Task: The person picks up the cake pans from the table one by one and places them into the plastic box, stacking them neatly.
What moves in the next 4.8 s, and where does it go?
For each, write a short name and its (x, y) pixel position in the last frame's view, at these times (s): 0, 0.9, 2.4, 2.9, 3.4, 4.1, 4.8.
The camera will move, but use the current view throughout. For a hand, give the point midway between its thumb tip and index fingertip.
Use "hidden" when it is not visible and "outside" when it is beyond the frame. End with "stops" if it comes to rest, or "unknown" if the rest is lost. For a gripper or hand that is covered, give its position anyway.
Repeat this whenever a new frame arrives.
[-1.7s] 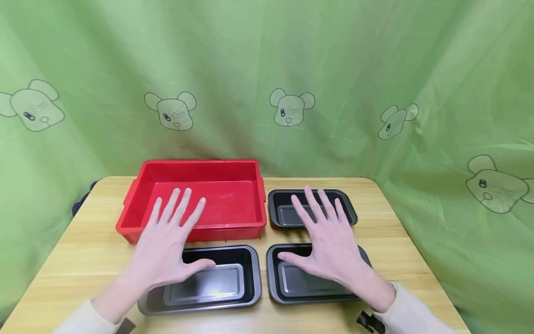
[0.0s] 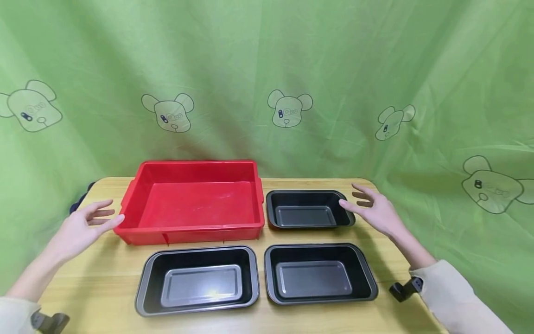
dark metal loaf pan: (310, 209) (310, 209) (309, 208) (311, 209) (314, 208) (318, 202) (310, 186)
right hand: (359, 191) (361, 197) (352, 200) (353, 202) (360, 202) (366, 199) (359, 183)

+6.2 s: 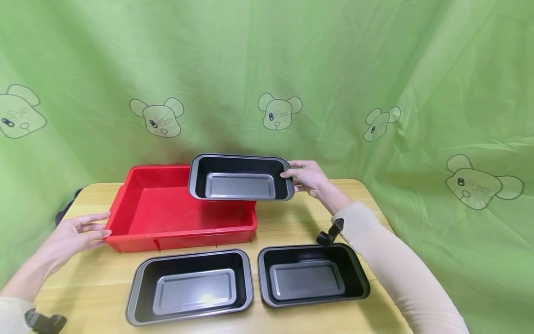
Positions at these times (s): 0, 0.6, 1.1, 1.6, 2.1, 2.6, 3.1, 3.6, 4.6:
dark metal loaf pan: (241, 178) (210, 184) (191, 193) (179, 200) (173, 206) stops
right hand: (295, 171) (265, 174) (245, 181) (233, 187) (227, 192) (227, 193) (227, 194) (233, 191) (278, 188)

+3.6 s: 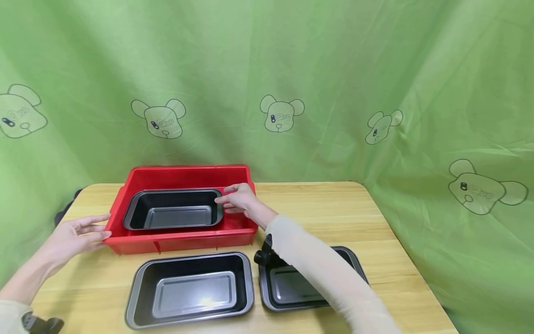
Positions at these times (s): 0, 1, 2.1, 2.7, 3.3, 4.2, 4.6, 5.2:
right hand: (234, 193) (279, 190) (353, 224) (364, 242) (357, 253) (354, 257) (355, 255) (361, 249)

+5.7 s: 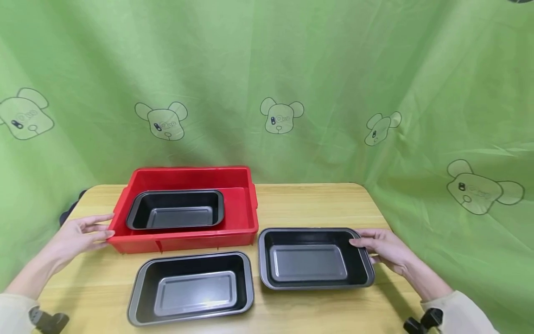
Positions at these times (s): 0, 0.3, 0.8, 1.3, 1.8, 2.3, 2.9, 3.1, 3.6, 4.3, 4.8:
dark metal loaf pan: (315, 258) (309, 249) (291, 236) (274, 226) (256, 215) (236, 205) (217, 198) (211, 199) (194, 198) (180, 203) (177, 205)
right hand: (359, 238) (355, 230) (339, 217) (322, 207) (307, 195) (288, 187) (270, 181) (264, 181) (249, 182) (234, 185) (230, 188)

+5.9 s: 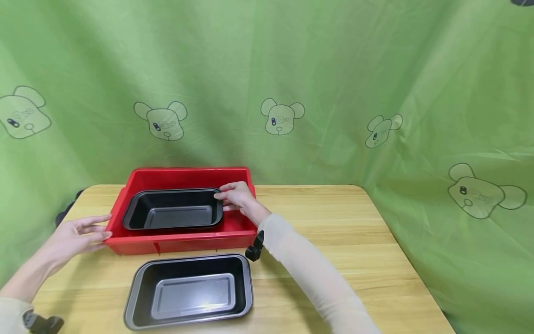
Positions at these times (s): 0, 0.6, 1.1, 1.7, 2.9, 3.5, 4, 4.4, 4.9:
right hand: (230, 191) (243, 184) (258, 191) (279, 212) (263, 260) (251, 266) (250, 267) (250, 267) (257, 270)

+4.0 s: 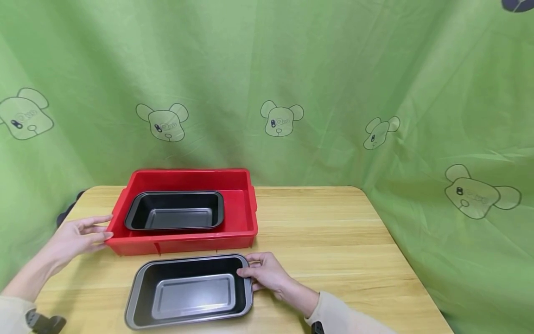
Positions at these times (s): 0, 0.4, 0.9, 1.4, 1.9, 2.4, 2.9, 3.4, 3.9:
dark metal loaf pan: (191, 290) (191, 291) (198, 294) (211, 289) (218, 281) (216, 268) (212, 247) (207, 224) (200, 208)
right hand: (250, 267) (250, 267) (257, 270) (270, 265) (278, 254) (278, 241) (275, 222) (269, 204) (261, 193)

